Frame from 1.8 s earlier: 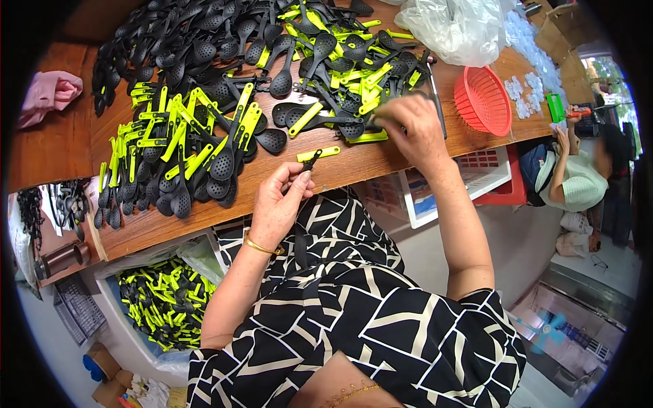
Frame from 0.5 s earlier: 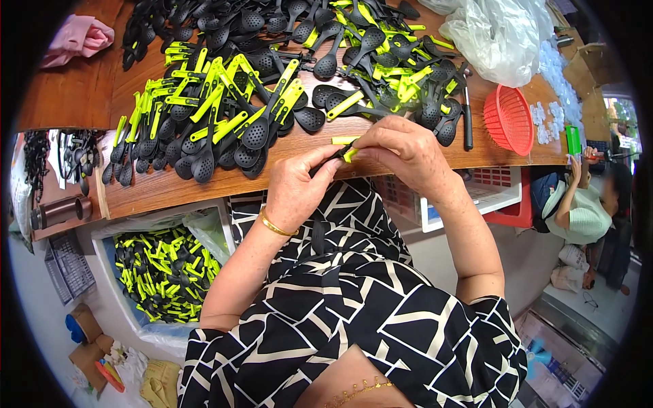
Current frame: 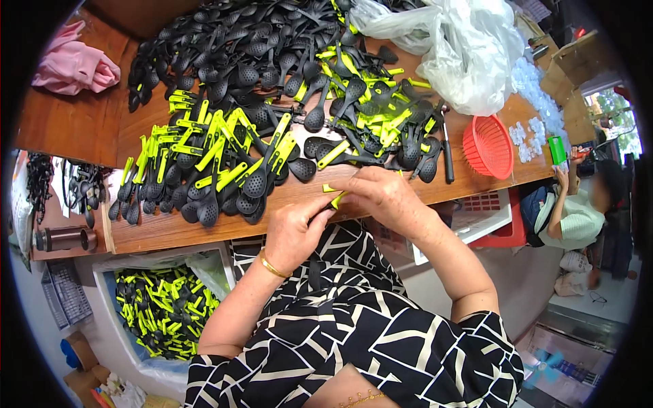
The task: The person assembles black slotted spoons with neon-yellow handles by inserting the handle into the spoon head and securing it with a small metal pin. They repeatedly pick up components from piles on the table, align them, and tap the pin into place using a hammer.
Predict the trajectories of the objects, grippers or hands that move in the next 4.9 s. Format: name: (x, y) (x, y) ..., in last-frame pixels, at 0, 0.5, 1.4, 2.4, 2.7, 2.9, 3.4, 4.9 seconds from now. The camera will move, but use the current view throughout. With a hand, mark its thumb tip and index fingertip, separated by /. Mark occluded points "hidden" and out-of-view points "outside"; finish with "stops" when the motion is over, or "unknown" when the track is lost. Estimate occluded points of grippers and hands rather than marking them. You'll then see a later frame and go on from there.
black slotted spoon: (318, 214) (316, 247) (302, 233) (300, 233) (291, 227) (283, 229) (204, 286) hidden
neon-yellow handle half: (338, 201) (327, 236) (311, 183) hidden hidden hidden hidden hidden
neon-yellow handle half: (333, 154) (333, 154) (342, 161) (324, 201) (313, 195) (314, 205) (218, 266) hidden
left hand: (331, 214)/(335, 199) (320, 237)/(330, 235) (307, 209)/(309, 197) (312, 222)/(312, 214) (304, 219)/(303, 210) (294, 222)/(288, 206) (213, 280)/(207, 271) (311, 197)/(314, 184)
right hand: (349, 199)/(338, 184) (339, 230)/(329, 226) (340, 170)/(345, 161) (315, 214)/(315, 197) (308, 207)/(305, 192) (313, 213)/(311, 200) (320, 196)/(318, 177) (348, 189)/(348, 182)

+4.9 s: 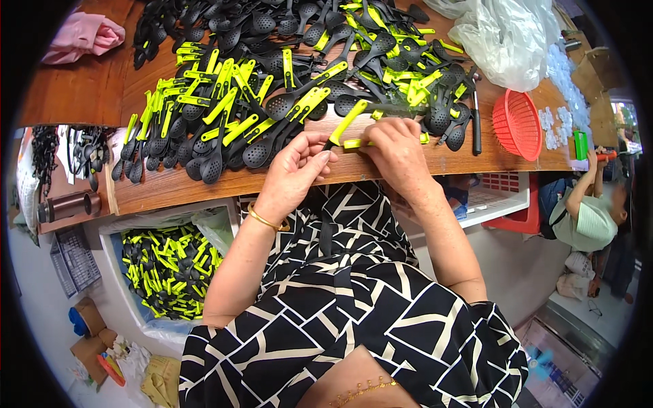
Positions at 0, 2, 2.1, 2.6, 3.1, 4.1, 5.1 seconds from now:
neon-yellow handle half: (359, 143) (270, 214) (222, 245) hidden hidden hidden hidden
black slotted spoon with yellow handle: (333, 141) (251, 227) (214, 261) hidden hidden hidden hidden
neon-yellow handle half: (420, 139) (420, 139) (417, 138) (404, 136) (409, 138) stops
black slotted spoon with yellow handle: hidden hidden hidden hidden (286, 119) (284, 108) (280, 100)
neon-yellow handle half: hidden hidden hidden hidden hidden (401, 69) (348, 139)
left hand: (327, 153)/(331, 140) (258, 230)/(255, 219) (217, 263)/(213, 256) (272, 174)/(272, 163) (292, 126)/(286, 111) (287, 118)/(282, 100) (294, 115)/(287, 105)
right hand: (368, 148)/(368, 141) (336, 192)/(333, 176) (386, 158)/(387, 146) (407, 140)/(408, 132) (429, 102)/(425, 91) (413, 72)/(408, 64) (355, 141)/(351, 132)

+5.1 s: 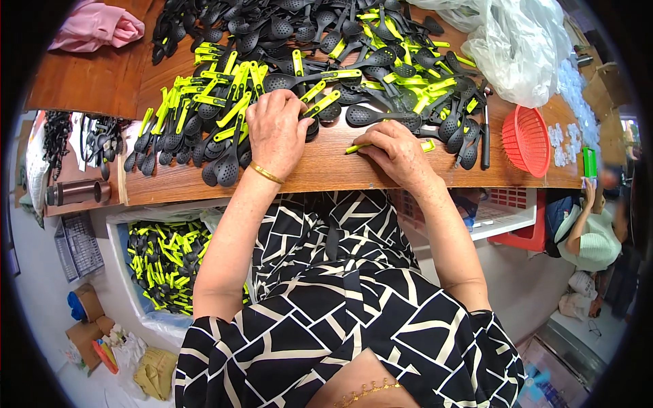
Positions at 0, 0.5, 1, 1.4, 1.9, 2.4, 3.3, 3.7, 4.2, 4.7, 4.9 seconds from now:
neon-yellow handle half: (422, 147) (422, 147) (422, 147) (422, 147) (422, 147) (422, 147) (422, 147) (422, 147) (422, 147) (408, 149) (403, 146)
black slotted spoon with yellow handle: (296, 105) (305, 113) (312, 122) (313, 135) (281, 204) hidden hidden hidden hidden hidden hidden
neon-yellow handle half: (359, 148) (354, 143) (333, 124) (327, 127) (293, 198) hidden hidden hidden hidden hidden hidden
black slotted spoon: (372, 116) (372, 116) (372, 116) (372, 116) (372, 116) (377, 117) (337, 160) (333, 173) (331, 165) (346, 164) (348, 170)
black slotted spoon with yellow handle: (311, 78) (306, 108) (303, 113) stops
left hand: (308, 121)/(302, 110) (314, 117)/(310, 104) (310, 131)/(311, 116) (320, 140)/(321, 126) (285, 206)/(285, 195) (246, 307)/(244, 308) (334, 172)/(335, 147) (343, 174)/(345, 158) (340, 166)/(342, 155) (350, 169)/(355, 156) (354, 171)/(359, 157)
right hand: (366, 150)/(363, 141) (356, 149)/(354, 138) (343, 130)/(340, 118) (343, 127)/(336, 112) (300, 206)/(302, 190) (403, 123)/(402, 112) (371, 128)/(367, 123) (400, 125)/(393, 110) (377, 104)/(377, 95) (415, 157)/(413, 147) (410, 152)/(410, 143)

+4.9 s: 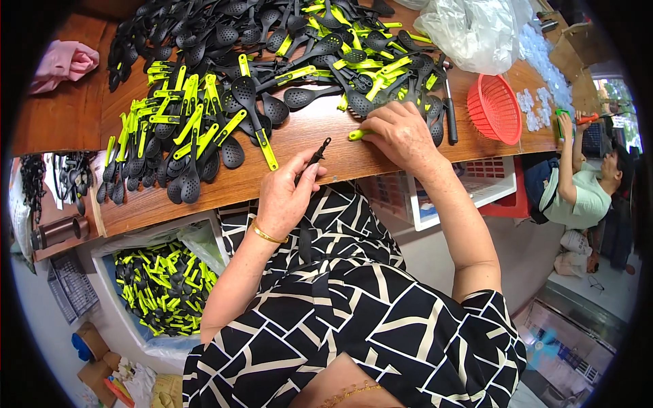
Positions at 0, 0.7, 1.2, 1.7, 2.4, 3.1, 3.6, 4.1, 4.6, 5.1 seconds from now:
neon-yellow handle half: (361, 134) (307, 103) (307, 103) (307, 103) (307, 103) (307, 103) (307, 103) (307, 103) (313, 106) (303, 145)
black slotted spoon: (309, 166) (309, 160) (308, 160) (307, 156) (310, 176) (308, 180) (310, 186) (304, 205) (290, 203) (296, 201)
neon-yellow handle half: hidden hidden hidden (362, 122) (335, 137) (340, 165) (326, 179) (318, 174) (291, 147) (297, 140)
left hand: (314, 166)/(318, 152) (313, 163)/(315, 149) (313, 164)/(315, 150) (313, 159)/(318, 147) (321, 175)/(327, 171) (324, 180)/(329, 175) (314, 189)/(314, 173) (312, 199)/(317, 191) (294, 174)/(294, 162) (304, 172)/(304, 159)
right hand: (371, 139)/(369, 129) (404, 65)/(400, 60) (404, 70)/(403, 62) (373, 108)/(363, 104) (353, 145)/(344, 132) (343, 171)/(337, 159) (335, 181)/(330, 171) (320, 189)/(306, 182) (317, 102)/(308, 97) (306, 147)/(304, 126)

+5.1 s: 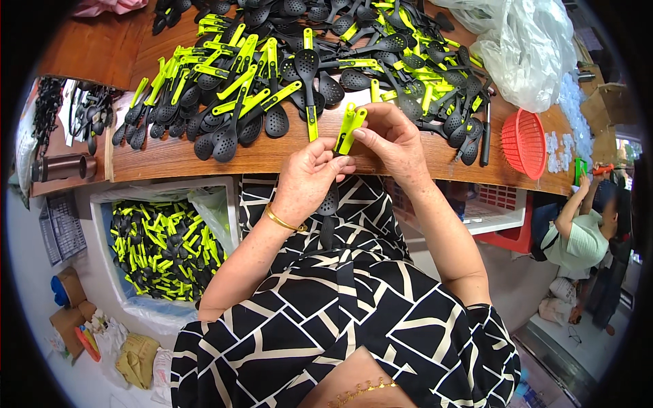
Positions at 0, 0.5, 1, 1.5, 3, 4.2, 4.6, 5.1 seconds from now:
small hammer with black grip: (487, 129) (487, 129) (487, 129) (487, 129) (487, 129) (488, 117) (495, 158) (403, 171)
neon-yellow handle half: (353, 131) (351, 134) (328, 158) (328, 154) (325, 185) (354, 157) (359, 156) (351, 154)
black slotted spoon: (332, 184) (332, 185) (323, 204) (326, 203) (283, 200) (334, 204) (339, 199) (331, 197)
left hand: (345, 157)/(347, 144) (346, 158)/(349, 150) (327, 177)/(334, 186) (332, 175)/(339, 181) (296, 197)/(291, 183) (345, 177)/(352, 185) (345, 177)/(360, 180) (343, 180)/(345, 175)
right hand: (356, 132)/(358, 112) (352, 141)/(357, 114) (328, 165)/(326, 142) (325, 159)/(326, 122) (323, 193)/(325, 174) (486, 122)/(495, 129) (490, 166)/(490, 156) (419, 193)/(417, 171)

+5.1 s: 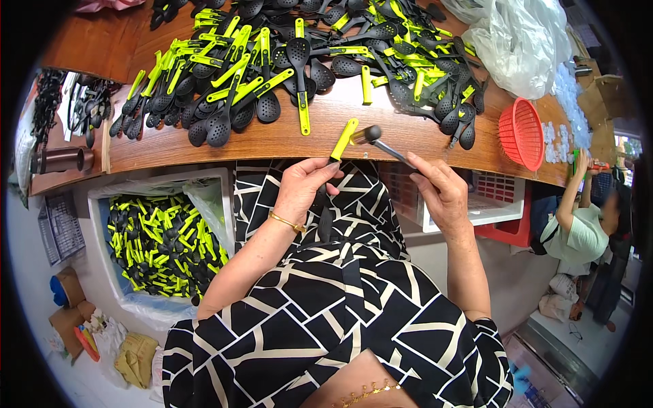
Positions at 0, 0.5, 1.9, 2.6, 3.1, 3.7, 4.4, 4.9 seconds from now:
small hammer with black grip: (396, 155) (379, 156) (490, 126) (489, 120) stops
neon-yellow handle half: (366, 85) (366, 85) (366, 85) (363, 84) (381, 112) (410, 85) (415, 105) (408, 107)
black slotted spoon: (354, 67) (354, 67) (354, 67) (354, 67) (376, 77) (386, 84) (379, 106) (373, 109)
left hand: (336, 165)/(339, 162) (336, 165)/(338, 162) (206, 267)/(201, 268) (314, 129)/(321, 115) (368, 76)/(370, 72) (385, 89)/(388, 81) (387, 110)/(388, 100) (383, 113)/(385, 102)
right hand: (413, 178)/(410, 154) (402, 175)/(392, 154) (482, 138)/(489, 125) (371, 92)/(359, 86) (389, 106)/(381, 103) (416, 96)/(411, 81) (418, 108)/(413, 98) (413, 111)/(407, 102)

